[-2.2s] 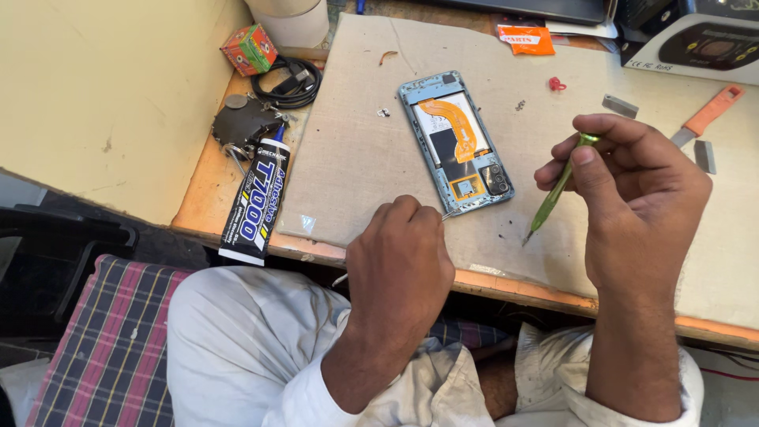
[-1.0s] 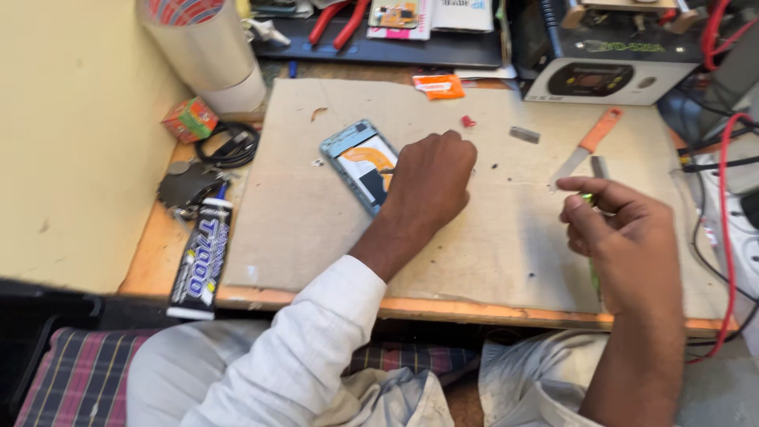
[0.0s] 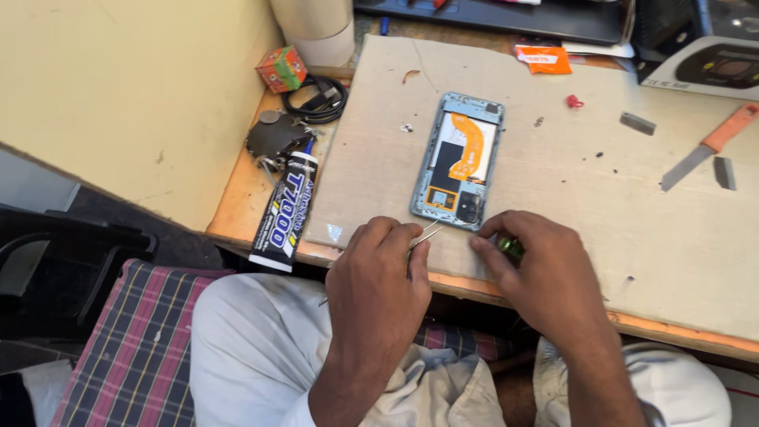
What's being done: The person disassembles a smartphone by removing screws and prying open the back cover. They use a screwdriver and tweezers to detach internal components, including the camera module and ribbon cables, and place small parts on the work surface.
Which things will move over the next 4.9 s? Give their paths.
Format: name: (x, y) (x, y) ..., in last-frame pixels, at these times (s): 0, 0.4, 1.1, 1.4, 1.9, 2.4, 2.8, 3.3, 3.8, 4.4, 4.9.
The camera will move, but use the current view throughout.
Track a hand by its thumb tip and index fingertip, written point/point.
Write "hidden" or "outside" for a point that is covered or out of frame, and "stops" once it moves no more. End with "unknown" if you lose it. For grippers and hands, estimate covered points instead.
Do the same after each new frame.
green precision screwdriver: (510, 247) (514, 245) (510, 247) (511, 249) (510, 235) (486, 216) stops
metal tweezers: (420, 237) (430, 228) (396, 221) (419, 220) (312, 261) (321, 285) (409, 217) (294, 250) (300, 215) (405, 217) (297, 253)
left hand: (425, 249)/(417, 233) (425, 239)/(419, 238) (397, 227)/(394, 219) (411, 228)/(410, 226) (411, 236)/(406, 235) (414, 233)/(405, 241) (404, 226)/(401, 226) (393, 226)/(398, 219) (393, 221)/(393, 216) (404, 223)/(396, 217) (403, 227)/(393, 230)
right hand: (474, 246)/(485, 237) (477, 243)/(493, 224) (474, 242)/(490, 228) (475, 242)/(491, 228) (462, 230)/(480, 199) (441, 225)/(460, 189) (441, 226)/(459, 190) stops

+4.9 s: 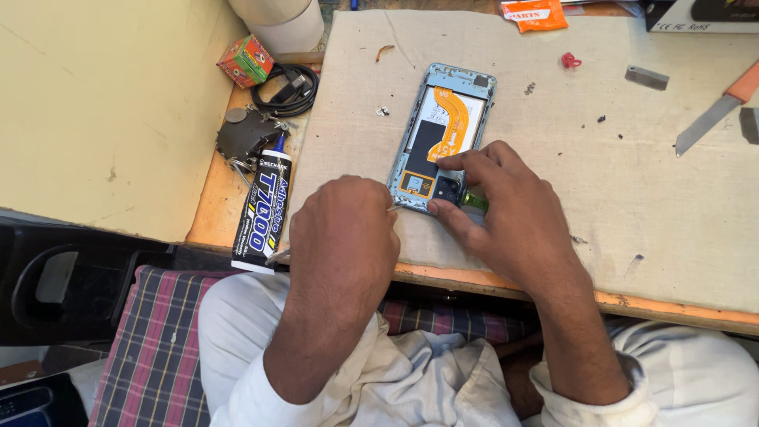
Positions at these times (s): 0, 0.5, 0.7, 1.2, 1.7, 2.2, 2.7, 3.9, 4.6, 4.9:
green precision screwdriver: (476, 199) (474, 200) (474, 200) (477, 200) (496, 154) (478, 142) (478, 148) (467, 148) (487, 160) (489, 156)
metal tweezers: (280, 255) (286, 211) (291, 180) (280, 214) (294, 232) (298, 232) (298, 230) (299, 226) (298, 208) (298, 202)
left hand: (389, 218)/(379, 222) (383, 197)/(380, 200) (385, 193)/(381, 192) (386, 207)/(390, 197) (402, 202)/(402, 196) (401, 206)/(408, 199) (401, 206)/(407, 201) (402, 207)/(408, 202) (399, 198)/(404, 197) (400, 201)/(404, 198)
right hand: (432, 211)/(442, 169) (432, 211)/(443, 168) (430, 211)/(444, 168) (437, 208)/(446, 166) (473, 165)/(470, 138) (492, 99)/(489, 104) (494, 106)/(493, 112) (448, 132)/(484, 126) (500, 139)/(539, 148) (473, 161)/(499, 147)

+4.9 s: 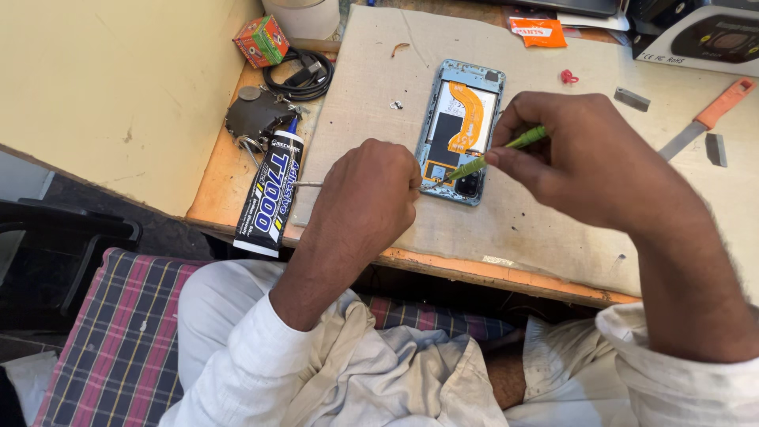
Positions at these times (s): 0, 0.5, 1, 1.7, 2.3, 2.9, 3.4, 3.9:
green precision screwdriver: (496, 155) (494, 161) (497, 155) (525, 161) (528, 190) (529, 190) (659, 174) (678, 180)
metal tweezers: (310, 185) (309, 180) (307, 192) (381, 165) (384, 157) (361, 157) stops
left hand: (404, 194)/(407, 191) (404, 194)/(410, 189) (414, 193)/(418, 188) (410, 183)/(398, 152) (405, 165)/(399, 143) (478, 179)/(488, 160) (554, 143)/(571, 116) (566, 141)/(581, 119)
right hand: (482, 158)/(505, 148) (489, 155)/(516, 150) (485, 155)/(487, 134) (536, 163)/(537, 149) (534, 205)/(537, 182) (527, 199)/(529, 179) (654, 186)/(664, 171) (672, 192)/(692, 178)

